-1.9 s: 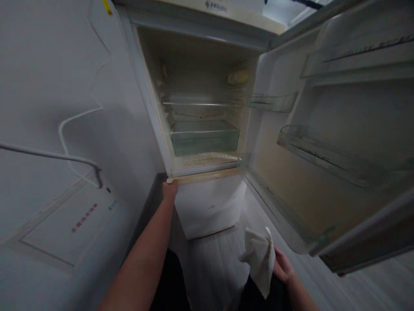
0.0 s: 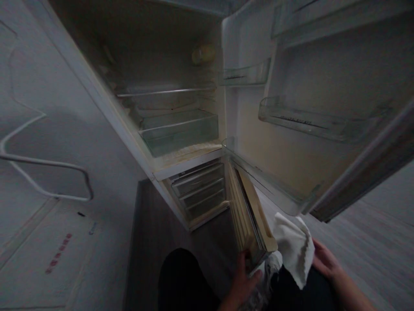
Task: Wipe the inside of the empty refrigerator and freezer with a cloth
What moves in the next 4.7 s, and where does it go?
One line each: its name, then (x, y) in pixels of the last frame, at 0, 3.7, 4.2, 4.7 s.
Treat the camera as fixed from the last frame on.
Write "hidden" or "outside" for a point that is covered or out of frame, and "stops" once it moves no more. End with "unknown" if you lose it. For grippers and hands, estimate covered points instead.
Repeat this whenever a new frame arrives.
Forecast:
white cleaning cloth: (295, 246) hidden hidden (224, 212)
white freezer door: (247, 220) (247, 199) stops

